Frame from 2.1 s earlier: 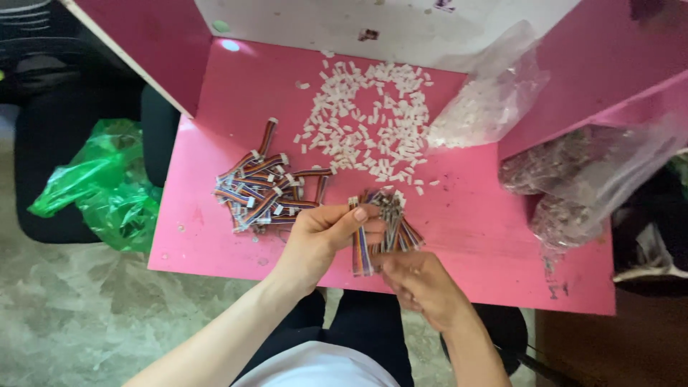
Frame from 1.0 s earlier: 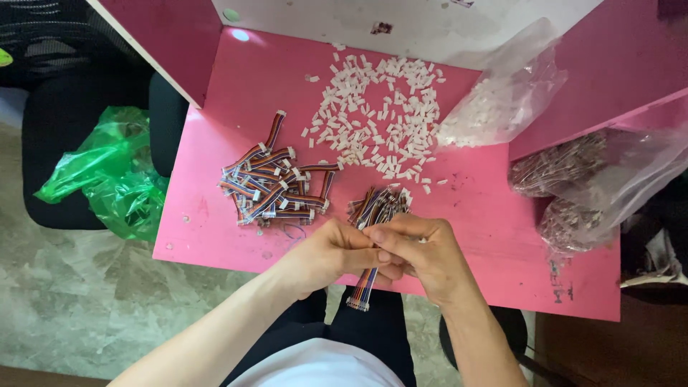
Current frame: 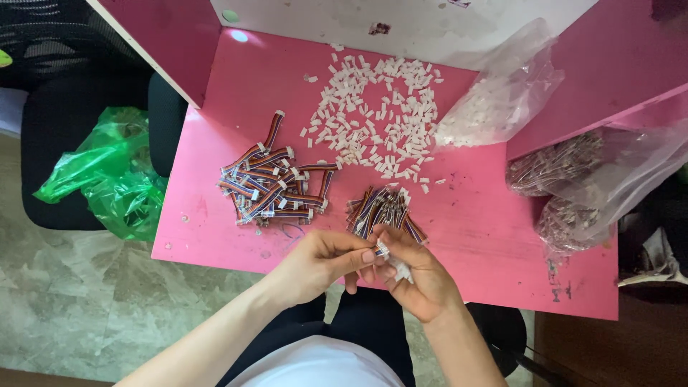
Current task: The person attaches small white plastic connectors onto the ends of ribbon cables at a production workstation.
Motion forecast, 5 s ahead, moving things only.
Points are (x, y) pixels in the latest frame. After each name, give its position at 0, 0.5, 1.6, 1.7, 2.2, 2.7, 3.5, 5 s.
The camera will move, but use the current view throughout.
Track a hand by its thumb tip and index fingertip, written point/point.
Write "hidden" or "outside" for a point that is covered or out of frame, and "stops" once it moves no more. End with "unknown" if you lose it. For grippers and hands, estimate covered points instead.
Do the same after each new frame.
multicolored ribbon cable: (360, 261) (346, 274) (338, 266) (338, 266) (363, 259) (364, 260) (360, 255) (362, 231)
small white connector: (383, 248) (381, 253) (376, 257) (377, 256) (375, 255) (375, 258) (367, 253) (374, 231)
handful of white connectors: (401, 269) (400, 283) (409, 283) (410, 283) (414, 286) (416, 286) (398, 260) (401, 263)
left hand: (370, 256)/(378, 269) (366, 256)/(376, 268) (361, 262)/(358, 276) (361, 261)/(358, 275) (362, 263)/(357, 271) (361, 266)/(361, 269) (354, 259)/(349, 272) (355, 243)/(353, 235)
right hand: (389, 238)/(380, 233) (388, 254)/(369, 243) (387, 260)/(371, 249) (387, 260)/(374, 249) (388, 258)/(374, 248) (389, 261)/(377, 251) (369, 265)/(365, 256) (378, 240)/(373, 229)

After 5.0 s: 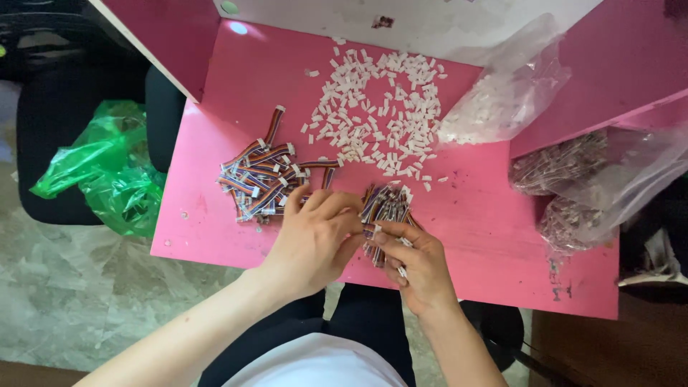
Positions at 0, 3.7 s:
left hand: (358, 243)/(356, 235) (336, 254)/(332, 238)

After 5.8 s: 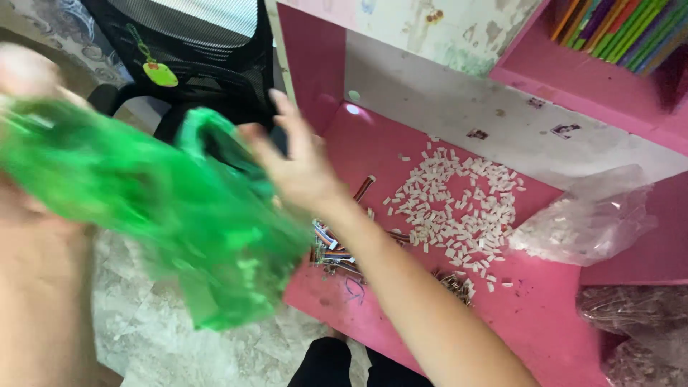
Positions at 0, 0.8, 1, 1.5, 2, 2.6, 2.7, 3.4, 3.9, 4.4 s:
green plastic bag: (167, 210) (275, 321) (259, 339) (274, 249) (370, 160) (377, 139) (378, 140) (372, 129) (372, 129) (377, 124)
pile of ribbon cables with white connectors: (339, 245) (339, 245) (339, 245) (339, 245) (339, 245) (339, 245) (339, 245) (350, 242) (363, 227) (375, 122)
left hand: outside/(8, 153) (212, 372)/(192, 368) (198, 371)/(199, 367) (155, 209)/(183, 203) (338, 89)/(348, 106) (362, 130)/(362, 114) (367, 140)/(366, 116) (339, 283)/(364, 234) (349, 253)/(357, 211) (371, 110)/(376, 115)
right hand: (258, 139)/(282, 100) (326, 304)/(356, 283) (330, 306)/(345, 296) (397, 184)/(358, 196) (451, 140)/(432, 136) (411, 141)/(434, 142) (414, 146)/(452, 145) (360, 268)/(372, 261) (407, 239)/(416, 230) (420, 150)/(429, 143)

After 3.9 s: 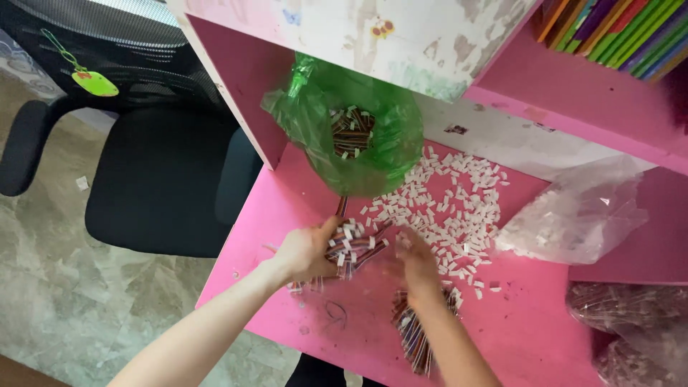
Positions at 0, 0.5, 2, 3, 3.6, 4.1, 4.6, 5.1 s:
green plastic bag: (349, 127) (352, 126) (359, 140) stops
pile of ribbon cables with white connectors: (346, 247) (349, 126) (357, 140) stops
pile of loose white connectors: (441, 210) (441, 210) (441, 210) (441, 210) (419, 231) (424, 233) (425, 237) (432, 246)
left hand: (336, 268)/(340, 221) (345, 107)/(352, 112) (342, 219)/(324, 212) (324, 123)/(324, 120) (395, 191)/(397, 183) (405, 177)/(402, 171) (415, 181)/(409, 176) (450, 205)/(443, 205)
right hand: (396, 244)/(405, 231) (403, 147)/(411, 138) (372, 268)/(369, 257) (436, 259)/(444, 234) (483, 189)/(489, 184) (445, 197)/(444, 190) (469, 201)/(472, 188) (484, 197)/(503, 191)

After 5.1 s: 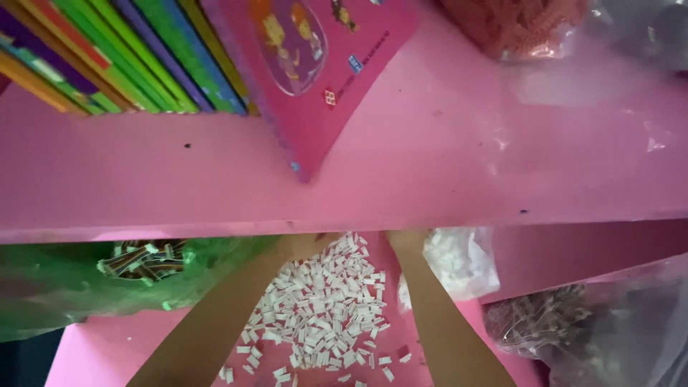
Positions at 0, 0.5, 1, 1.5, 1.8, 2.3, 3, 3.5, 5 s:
pile of loose white connectors: (320, 306) (302, 319) (309, 351) (286, 359) outside stops
handful of white connectors: hidden hidden hidden hidden (345, 262) (374, 283) hidden hidden hidden
left hand: (342, 235)/(341, 234) (284, 266)/(284, 249) (282, 317)/(284, 291) outside outside outside outside outside outside
right hand: (384, 205)/(403, 190) (329, 262)/(336, 237) (296, 305)/(306, 263) (296, 281)/(300, 269) (337, 234)/(327, 240) (374, 248)/(365, 256) outside outside outside

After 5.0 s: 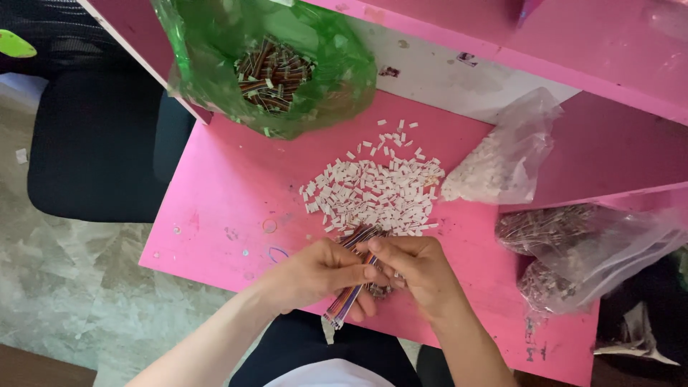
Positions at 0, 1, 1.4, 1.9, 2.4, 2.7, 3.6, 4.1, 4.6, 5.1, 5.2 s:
multicolored ribbon cable: (350, 293) (359, 270) (338, 264) (336, 278) (360, 271) (359, 268) (366, 273) (361, 271) (360, 267) (352, 265) (353, 264)
small white connector: hidden (372, 260) (365, 242) (376, 264) (373, 268) (369, 266) (376, 272) (369, 270) (370, 264) (360, 264) (362, 263)
handful of white connectors: hidden (398, 281) (400, 276) (414, 286) (418, 285) (414, 263) (416, 266) (407, 266) (403, 264) (390, 267) (391, 266)
left hand: (371, 270)/(381, 286) (357, 264)/(370, 269) (353, 252)/(364, 257) (354, 277)/(362, 286) (358, 277)/(358, 286) (355, 275)/(354, 282) (362, 278)/(363, 287) (356, 275)/(356, 283) (351, 270)/(356, 276) (346, 269)/(347, 274) (346, 269)/(343, 274)
right hand: (379, 243)/(364, 249) (382, 251)/(365, 247) (380, 244)/(367, 240) (386, 264)/(373, 269) (385, 266)/(371, 261) (379, 267)/(370, 262) (388, 272)/(376, 265) (379, 270)/(371, 264) (376, 267)/(371, 258) (365, 268)/(361, 261) (365, 269)/(362, 261)

